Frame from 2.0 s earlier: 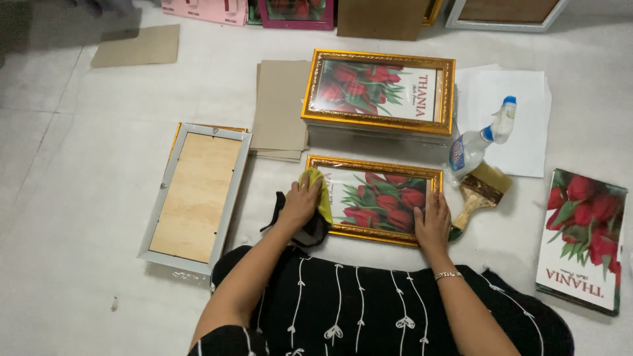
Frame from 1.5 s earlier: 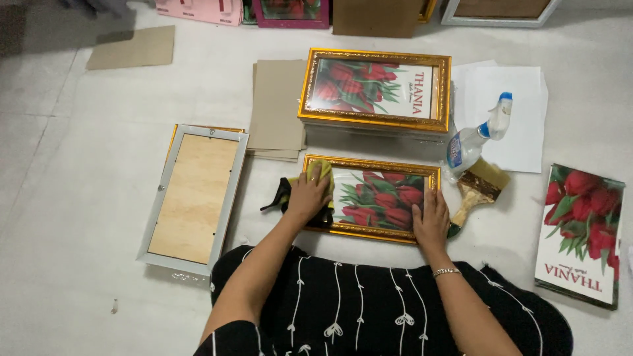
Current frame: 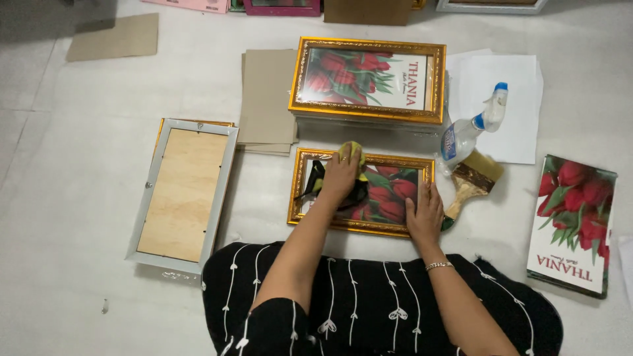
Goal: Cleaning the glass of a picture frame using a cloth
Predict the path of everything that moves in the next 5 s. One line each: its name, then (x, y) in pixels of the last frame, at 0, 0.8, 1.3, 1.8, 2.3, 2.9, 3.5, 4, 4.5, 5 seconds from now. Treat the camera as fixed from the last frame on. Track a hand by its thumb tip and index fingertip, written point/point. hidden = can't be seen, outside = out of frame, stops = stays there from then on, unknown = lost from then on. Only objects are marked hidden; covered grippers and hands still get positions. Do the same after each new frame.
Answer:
yellow and black cleaning cloth: (341, 178) (357, 177) (372, 210) (379, 182) (384, 182) (403, 214) (385, 176) (357, 198) (349, 196) (339, 176)
left hand: (358, 164)/(358, 148) (375, 167)/(381, 154) (392, 217)/(399, 211) (402, 178)/(407, 169) (407, 177)/(414, 166) (423, 220)/(432, 215) (407, 171)/(412, 163) (374, 201)/(385, 195) (369, 197)/(377, 188) (355, 165)/(360, 153)
right hand: (406, 200)/(422, 182) (406, 199)/(425, 180) (415, 197)/(434, 182) (418, 196)/(437, 182) (423, 197)/(440, 185) (469, 199)/(472, 193) (442, 191)/(454, 187) (415, 193)/(435, 178) stops

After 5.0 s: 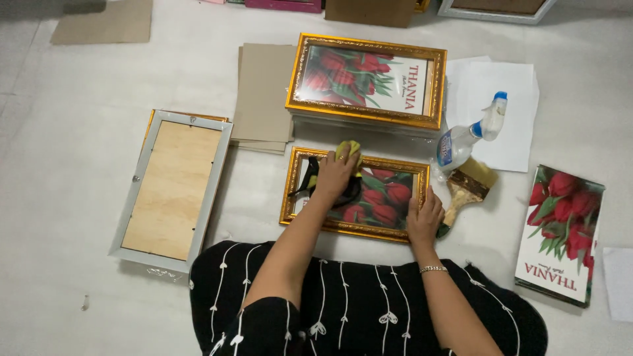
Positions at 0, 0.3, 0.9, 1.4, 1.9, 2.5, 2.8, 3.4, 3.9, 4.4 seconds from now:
yellow and black cleaning cloth: (334, 176) (324, 204) (313, 175) (299, 198) (294, 188) (291, 169) (286, 186) (293, 173) (320, 213) (333, 177)
left hand: (351, 165)/(357, 154) (345, 203)/(354, 194) (331, 163)/(331, 149) (315, 192)/(321, 178) (308, 183)/(314, 168) (307, 157)/(303, 141) (302, 181)/(300, 161) (309, 161)/(312, 146) (342, 216)/(356, 207) (352, 166)/(356, 151)

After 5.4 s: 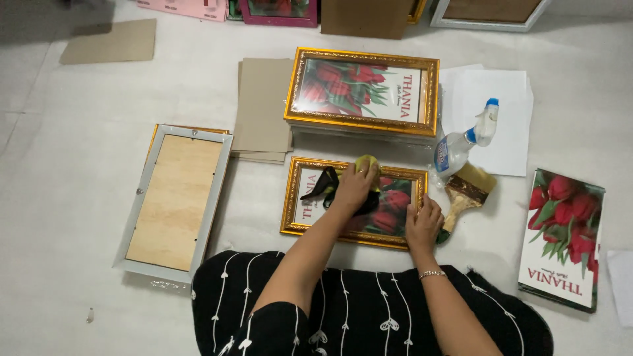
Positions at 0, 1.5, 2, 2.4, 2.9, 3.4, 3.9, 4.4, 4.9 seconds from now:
yellow and black cleaning cloth: (353, 185) (376, 220) (392, 188) (393, 222) (394, 188) (308, 187) (317, 198) (402, 209) (313, 202)
left hand: (370, 177)/(376, 165) (399, 229)/(410, 223) (415, 182)/(420, 168) (410, 231)/(425, 224) (417, 182)/(423, 175) (321, 171)/(323, 158) (330, 184)/(328, 171) (427, 211)/(432, 205) (328, 196)/(335, 184)
right hand: (408, 205)/(423, 193) (425, 204)/(430, 195) (432, 204)/(435, 193) (454, 206)/(456, 197) (446, 203)/(451, 196) (438, 204)/(448, 196) (431, 204)/(442, 194) (442, 205)/(449, 196) (435, 201)/(448, 193)

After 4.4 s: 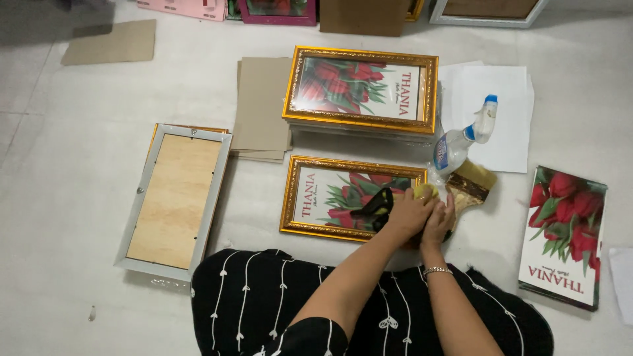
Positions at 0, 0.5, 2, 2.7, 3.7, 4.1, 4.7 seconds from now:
yellow and black cleaning cloth: (403, 208) (313, 201) (293, 207) (385, 223) (285, 212) (295, 174) (309, 206)
left hand: (428, 209)/(432, 203) (327, 195)/(335, 182) (304, 203)/(303, 187) (403, 229)/(414, 220) (302, 215)/(307, 202) (311, 171)/(309, 153) (328, 207)/(336, 193)
right hand: (443, 202)/(450, 193) (435, 199)/(448, 191) (423, 200)/(433, 196) (438, 204)/(446, 200) (424, 206)/(434, 200) (418, 206)/(427, 199) (417, 207)/(426, 200)

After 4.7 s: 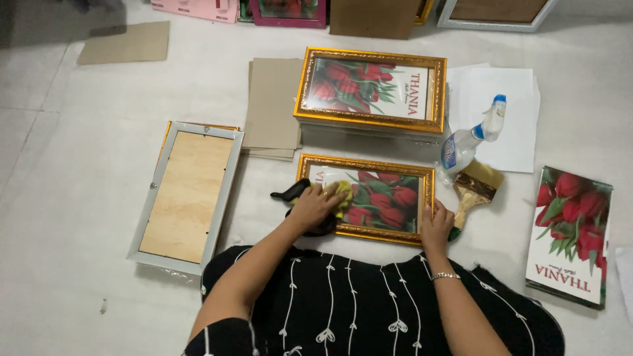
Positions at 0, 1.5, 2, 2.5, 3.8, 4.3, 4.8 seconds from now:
yellow and black cleaning cloth: (318, 205) (370, 226) (381, 189) (389, 207) (390, 195) (368, 227) (351, 184)
left hand: (337, 206)/(344, 192) (393, 234)/(404, 227) (403, 189)/(408, 176) (410, 207)/(420, 196) (408, 190)/(420, 177) (384, 230)/(395, 222) (363, 177)/(369, 163)
right hand: (424, 207)/(434, 200) (425, 206)/(433, 201) (427, 206)/(435, 201) (432, 207)/(436, 201) (439, 207)/(449, 202) stops

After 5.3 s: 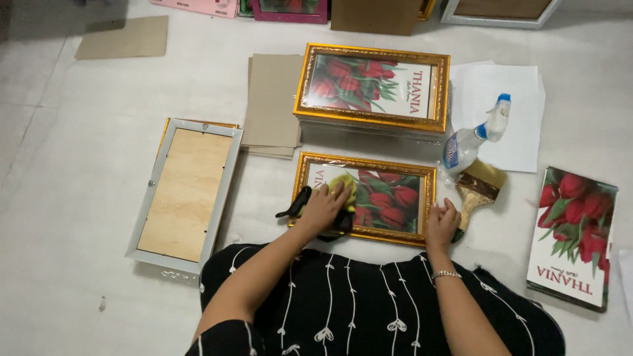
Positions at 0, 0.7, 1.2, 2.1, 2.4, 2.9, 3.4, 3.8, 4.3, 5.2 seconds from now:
yellow and black cleaning cloth: (325, 205) (311, 218) (313, 179) (302, 175) (294, 208) (325, 217) (402, 217) (315, 194) (403, 201) (387, 187)
left hand: (339, 199)/(350, 186) (324, 216)/(336, 203) (324, 172)/(330, 157) (311, 166)/(312, 149) (302, 205)/(308, 187) (337, 209)/(339, 196) (422, 217)/(437, 208) (324, 185)/(329, 171) (432, 201)/(434, 186) (402, 178)/(404, 165)

